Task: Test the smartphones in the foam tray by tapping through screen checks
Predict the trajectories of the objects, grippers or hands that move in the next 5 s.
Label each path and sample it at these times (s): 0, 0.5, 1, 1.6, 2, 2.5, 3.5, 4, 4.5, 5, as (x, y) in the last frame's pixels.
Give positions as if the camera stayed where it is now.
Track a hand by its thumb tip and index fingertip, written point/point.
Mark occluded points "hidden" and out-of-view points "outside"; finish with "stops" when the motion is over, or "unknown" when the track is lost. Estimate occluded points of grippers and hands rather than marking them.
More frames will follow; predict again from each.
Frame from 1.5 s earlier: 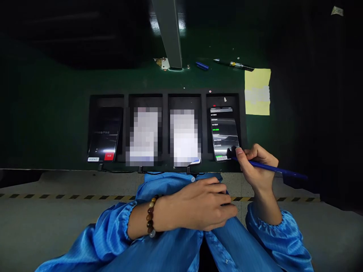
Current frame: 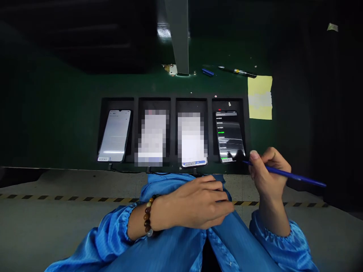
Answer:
blue pen: (285, 174) (226, 181) (222, 179) (223, 178) (168, 178) (155, 175) (128, 172) (103, 168) stops
left hand: (227, 213)/(227, 210) (206, 211)/(207, 208) (203, 210)/(205, 209) (199, 212)/(203, 209) (73, 133)/(81, 128) (81, 131)/(94, 131) (86, 133)/(95, 131) (89, 134)/(96, 133) stops
right hand: (248, 154)/(260, 169) (205, 162)/(218, 177) (203, 161)/(216, 176) (205, 161)/(218, 176) (156, 164)/(171, 173) (149, 162)/(162, 175) (119, 159)/(143, 166) (100, 157)/(115, 165) (99, 160)/(115, 167) (103, 160)/(115, 167)

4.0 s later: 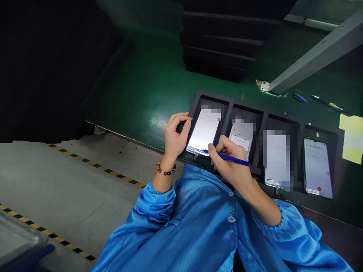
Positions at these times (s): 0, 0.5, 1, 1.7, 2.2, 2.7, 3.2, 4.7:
blue pen: (227, 158) (223, 159) (223, 159) (282, 193) (274, 188) (270, 186) (270, 187) (347, 167)
left hand: (189, 121)/(191, 121) (188, 121)/(191, 121) (189, 121)/(191, 121) (188, 121)/(192, 121) (189, 121)/(192, 121) (189, 122)/(192, 122) (189, 122)/(192, 122) (206, 136)/(210, 132)
right hand: (207, 146)/(219, 157) (205, 148)/(217, 159) (206, 148)/(218, 159) (266, 181)/(258, 167) (250, 161)/(256, 178) (248, 162)/(253, 178) (248, 163)/(255, 180) (263, 162)/(250, 150)

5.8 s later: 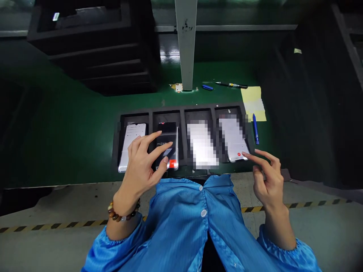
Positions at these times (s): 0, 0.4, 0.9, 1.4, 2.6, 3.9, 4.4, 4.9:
black four-slot foam tray: (184, 139) (184, 139) (184, 139) (184, 139) (184, 139) (182, 126) (182, 129) (182, 129)
black smartphone: (132, 144) (132, 144) (132, 144) (132, 144) (132, 144) (133, 136) (131, 138) (131, 138)
black smartphone: (167, 145) (167, 145) (167, 145) (167, 145) (167, 145) (165, 136) stops
black smartphone: (202, 144) (202, 144) (202, 144) (202, 144) (202, 144) (200, 134) stops
black smartphone: (234, 139) (234, 139) (234, 139) (234, 139) (234, 139) (230, 129) stops
left hand: (165, 157)/(171, 145) (162, 163)/(171, 154) (135, 170)/(143, 163) (126, 174)/(132, 164) (113, 151)/(116, 138) (113, 135)/(119, 129) (115, 139)/(117, 130) (108, 161)/(113, 172)
right hand: (255, 167)/(244, 156) (239, 174)/(225, 164) (215, 171)/(200, 164) (220, 155)/(209, 148) unknown

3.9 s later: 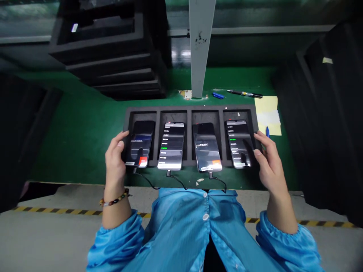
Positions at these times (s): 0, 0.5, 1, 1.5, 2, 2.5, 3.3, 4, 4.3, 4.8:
black smartphone: (141, 144) (138, 146) (138, 146) (138, 146) (138, 146) (138, 146) (138, 146) (138, 146) (138, 146) (128, 146)
black smartphone: (240, 144) (241, 145) (241, 145) (241, 145) (241, 145) (241, 145) (241, 145) (241, 145) (241, 145) (256, 143)
bunch of short black cables: (177, 179) (177, 179) (177, 179) (178, 177) (184, 187) (163, 173) (190, 220) (304, 125) (273, 128) (273, 128)
left hand: (122, 142)/(128, 134) (123, 146)/(126, 136) (116, 167)/(120, 177) (137, 169)/(145, 170) (144, 171)/(147, 181) (156, 173)/(161, 172) (182, 219)/(192, 202) (168, 170)/(177, 161) (120, 155)/(118, 147) (108, 146)/(115, 152)
right hand: (256, 151)/(255, 135) (240, 152)/(234, 139) (255, 176)/(257, 175) (208, 179)/(212, 178) (178, 191)/(185, 189) (162, 173)/(172, 173) (194, 208)/(190, 201) (279, 114)/(281, 124) (270, 131)/(272, 119) (275, 139)/(265, 139)

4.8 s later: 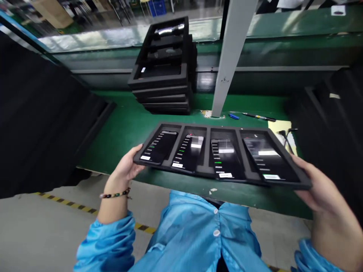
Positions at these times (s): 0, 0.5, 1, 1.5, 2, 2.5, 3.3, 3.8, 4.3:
black smartphone: (159, 147) (164, 150) stops
black smartphone: (227, 159) (217, 155) stops
black smartphone: (269, 159) (254, 158) (251, 156) stops
left hand: (143, 146)/(147, 152) (147, 157)/(148, 165) (158, 151)/(160, 143) (161, 151)/(163, 142) (182, 163)/(189, 161) (161, 150)/(163, 144) (159, 149)/(165, 144) (177, 155)/(184, 150) (178, 151)/(183, 143)
right hand: (288, 158)/(279, 158) (278, 170)/(275, 160) (263, 157)/(259, 145) (263, 157)/(255, 145) (238, 167)/(227, 164) (268, 160)/(256, 152) (261, 165)/(254, 153) (267, 167)/(257, 156) (267, 173)/(257, 163)

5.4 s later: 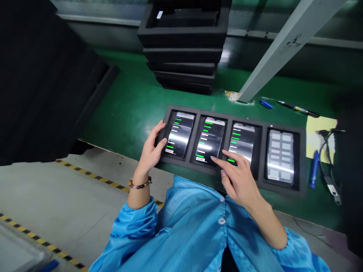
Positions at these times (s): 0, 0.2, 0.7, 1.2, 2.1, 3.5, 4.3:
left hand: (166, 139)/(165, 125) (167, 139)/(165, 124) (172, 140)/(166, 124) (170, 135)/(168, 122) (229, 135)/(233, 126) (230, 176)/(234, 169) (242, 172)/(254, 163)
right hand: (224, 172)/(212, 158) (222, 170)/(211, 155) (255, 174)/(245, 159) (256, 179)/(245, 166) (280, 143)/(272, 130) (284, 196)/(284, 178) (305, 190)/(298, 172)

